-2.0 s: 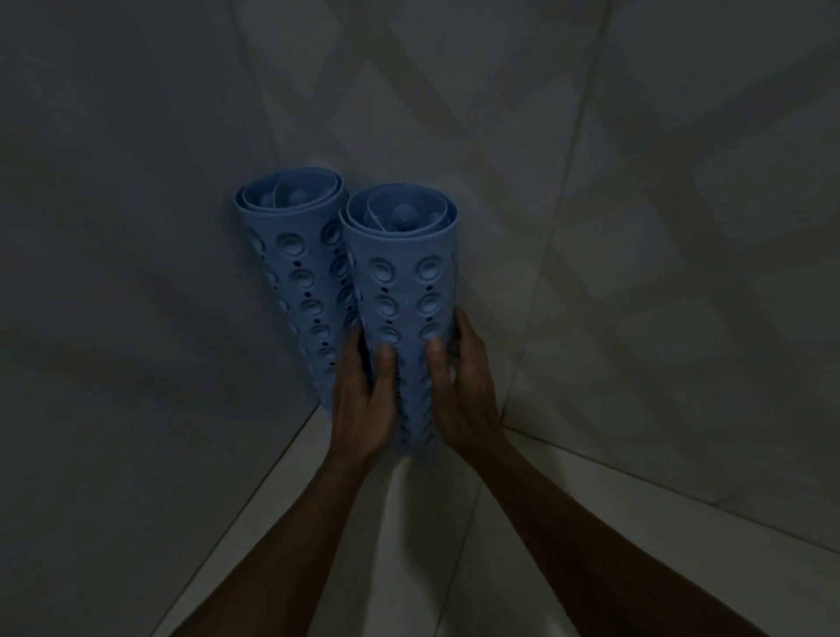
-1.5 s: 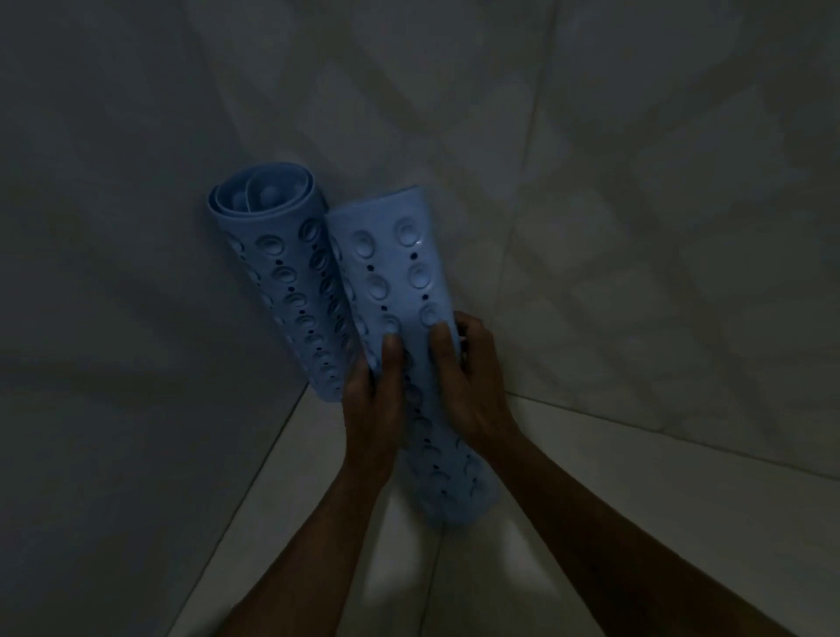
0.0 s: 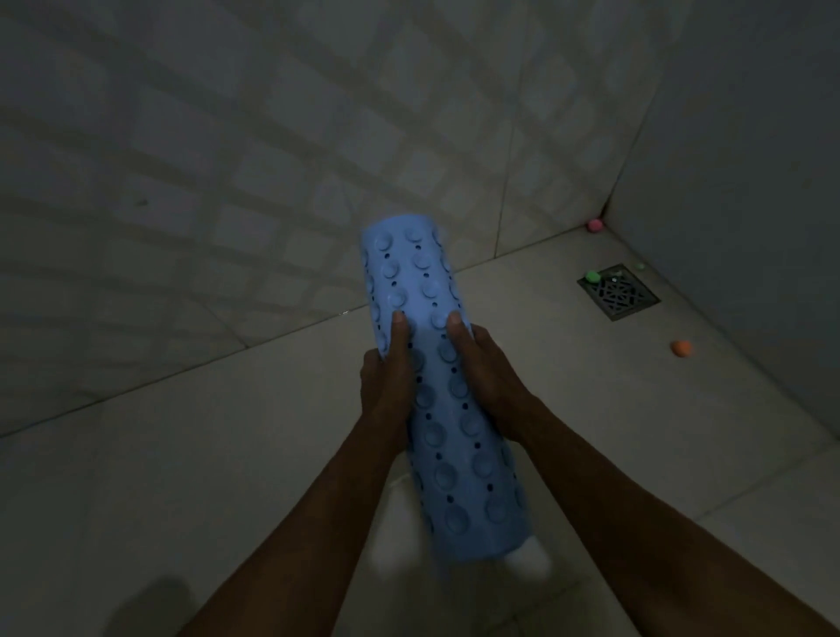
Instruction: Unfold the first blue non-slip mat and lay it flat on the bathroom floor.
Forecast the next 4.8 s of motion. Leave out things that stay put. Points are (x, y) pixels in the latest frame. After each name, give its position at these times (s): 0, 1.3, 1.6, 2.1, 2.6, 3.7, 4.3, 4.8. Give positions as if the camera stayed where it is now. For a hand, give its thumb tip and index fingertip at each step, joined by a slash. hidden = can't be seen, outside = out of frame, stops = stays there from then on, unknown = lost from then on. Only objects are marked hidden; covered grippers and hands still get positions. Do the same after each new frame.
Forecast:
blue non-slip bath mat: (438, 387) (509, 371) (501, 373) (491, 384) (474, 396) (430, 411) (407, 424) (393, 430)
left hand: (399, 306)/(405, 337) (481, 323)/(476, 346) (469, 333)/(458, 352) (458, 346)/(453, 364) (438, 353)/(443, 362) (414, 397)/(408, 412) (381, 433)/(373, 434) (335, 460)/(327, 463)
right hand: (453, 312)/(422, 330) (501, 308)/(496, 328) (501, 313)/(499, 328) (487, 331)/(499, 328) (478, 349)/(491, 337) (427, 388)/(443, 360) (404, 401)/(420, 375) (344, 427)/(349, 395)

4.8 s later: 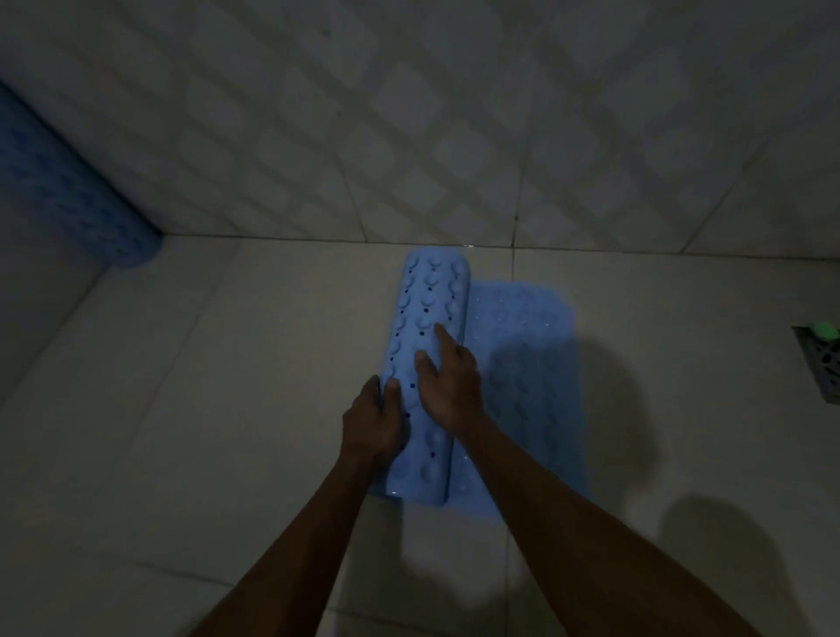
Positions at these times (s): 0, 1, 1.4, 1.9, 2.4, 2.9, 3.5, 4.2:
blue non-slip bath mat: (466, 381) (409, 372) (396, 370) (383, 375) (375, 372) (364, 368) (373, 369) (364, 369)
left hand: (395, 377)/(387, 378) (286, 375)/(298, 391) (265, 377)/(266, 381) (243, 401)/(237, 378) (216, 397)/(200, 374) (181, 373)/(165, 362) (268, 311)/(258, 285) (265, 318)/(259, 292)
right hand: (418, 352)/(438, 324) (318, 342)/(362, 319) (301, 340)/(332, 322) (269, 350)/(285, 322) (245, 346)/(244, 326) (245, 349)/(240, 321) (284, 321)/(295, 289) (291, 329)/(299, 297)

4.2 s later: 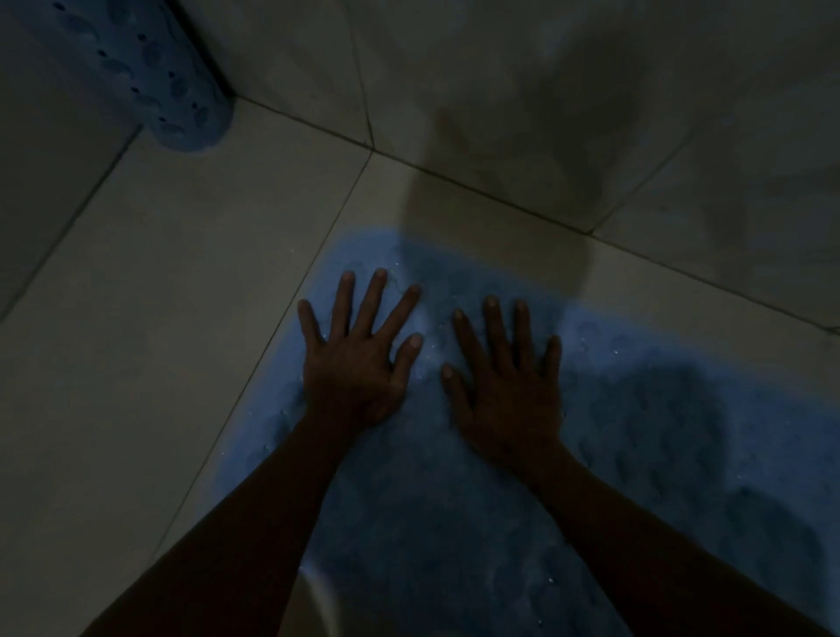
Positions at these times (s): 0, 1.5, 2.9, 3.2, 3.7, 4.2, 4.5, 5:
left hand: (414, 338)/(408, 287) (382, 472)/(362, 413) (705, 595)/(697, 521) (700, 594)/(691, 518) (728, 531)/(711, 459) (720, 452)/(700, 385) (717, 456)/(709, 388) (716, 456)/(701, 390)
right hand: (451, 369)/(470, 314) (419, 502)/(440, 440) (730, 618)/(774, 567) (724, 613)/(776, 566) (767, 557)/(799, 507) (750, 474)/(800, 430) (744, 473)/(783, 430) (754, 473)/(788, 431)

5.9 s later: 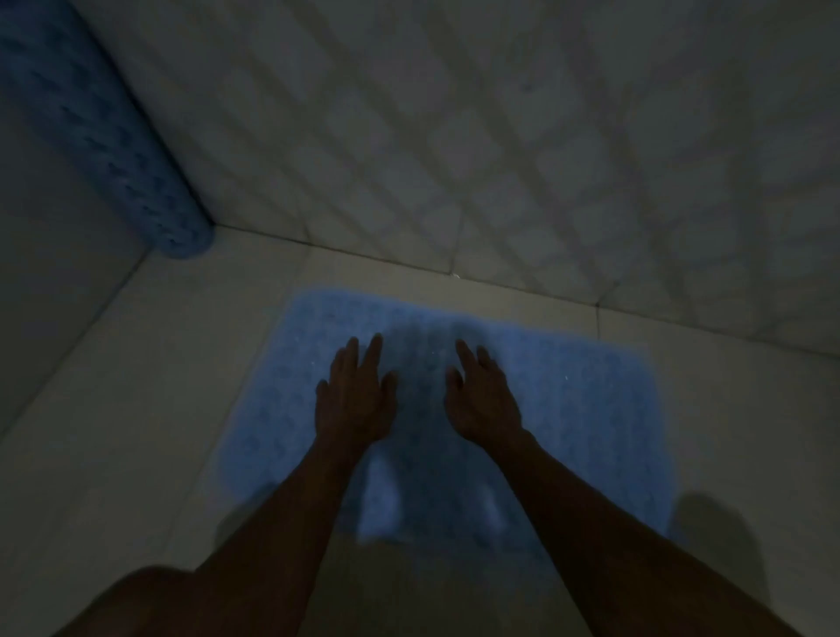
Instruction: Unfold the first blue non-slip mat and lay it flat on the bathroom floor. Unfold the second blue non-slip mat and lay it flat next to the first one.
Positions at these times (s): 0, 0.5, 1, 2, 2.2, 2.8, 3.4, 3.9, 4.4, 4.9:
blue non-slip bath mat: (105, 138) (105, 138) (105, 138) (128, 176) (132, 175) (368, 156) (674, 386) (766, 486) outside outside
left hand: (393, 369)/(373, 332) (142, 268)/(101, 240) (26, 129)/outside outside/(37, 76) outside/(33, 58) outside (784, 133)/(687, 226) outside/(807, 370) outside outside
right hand: (451, 370)/(462, 339) (250, 213)/(267, 174) (94, 79)/(109, 54) (16, 21)/(42, 53) outside/(52, 22) outside (836, 208)/(759, 231) outside outside/(785, 527) outside/(717, 599)

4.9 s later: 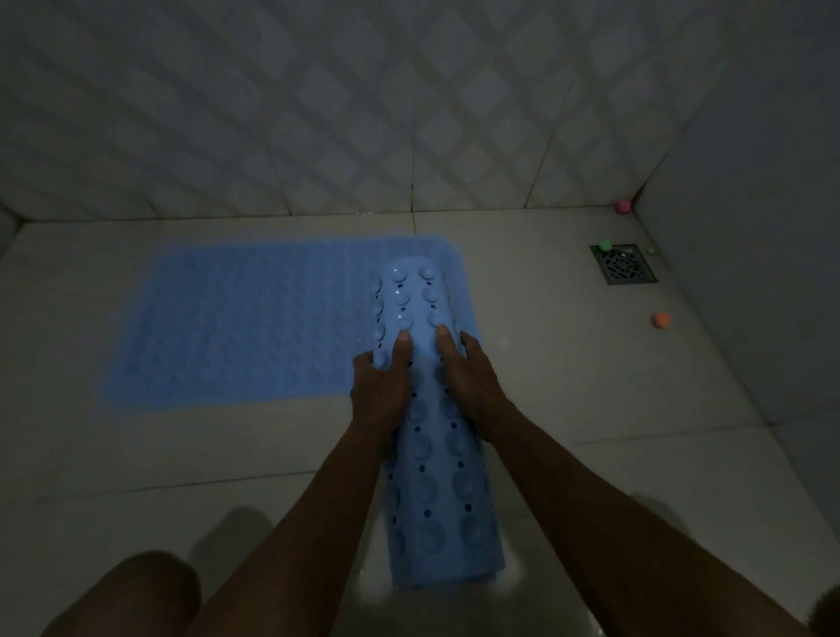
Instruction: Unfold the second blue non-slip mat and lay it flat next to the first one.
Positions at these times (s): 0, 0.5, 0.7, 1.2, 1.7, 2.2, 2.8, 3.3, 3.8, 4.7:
blue non-slip bath mat: (430, 420) (466, 514) (489, 537) (490, 528) (485, 523) (437, 535) (448, 523) (415, 529) (399, 539) (365, 536)
left hand: (408, 329)/(409, 348) (450, 431)/(437, 439) (479, 458)/(459, 454) (473, 438)/(464, 451) (459, 457)/(430, 458) (401, 495)/(370, 482) (417, 492)/(410, 475) (362, 502)/(361, 494) (330, 518)/(324, 502) (261, 508)/(276, 501)
right hand: (434, 321)/(444, 324) (473, 424)/(483, 419) (494, 451)/(492, 446) (498, 435)/(502, 430) (499, 449)/(509, 427) (432, 484)/(456, 436) (426, 477)/(458, 428) (395, 485)/(424, 444) (357, 486)/(386, 447) (301, 471)/(327, 432)

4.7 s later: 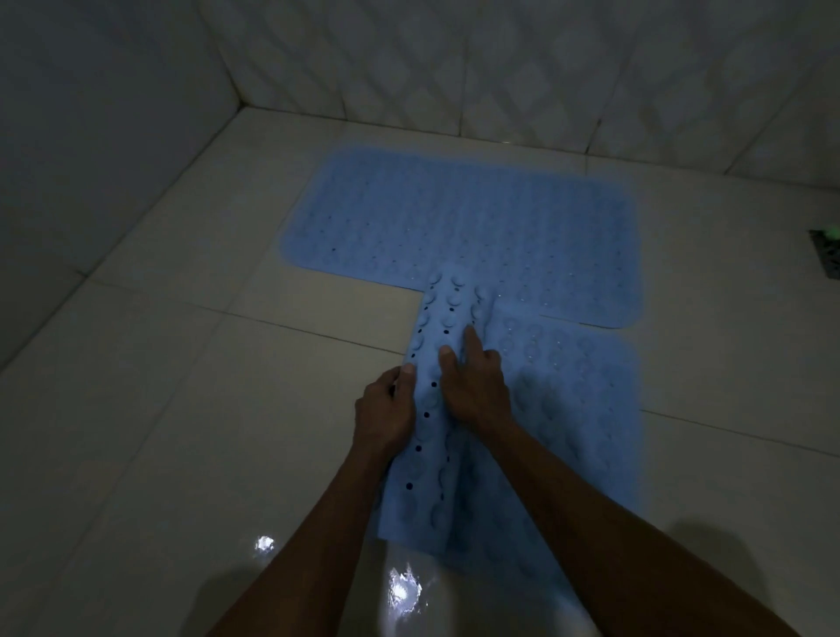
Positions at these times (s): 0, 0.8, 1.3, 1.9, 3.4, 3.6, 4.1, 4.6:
blue non-slip bath mat: (492, 427) (470, 414) (450, 410) (433, 405) (425, 403) stops
left hand: (408, 360)/(413, 367) (331, 354)/(319, 361) (297, 351)/(280, 349) (234, 354)/(214, 338) (306, 318)/(290, 289) (307, 320)/(290, 290) (306, 314)/(288, 289) (277, 394)/(261, 362)
right hand: (446, 344)/(472, 323) (372, 324)/(405, 297) (319, 328)/(332, 303) (298, 323)/(291, 291) (333, 323)/(344, 288) (337, 327)/(345, 292) (336, 325)/(341, 294) (310, 412)/(321, 368)

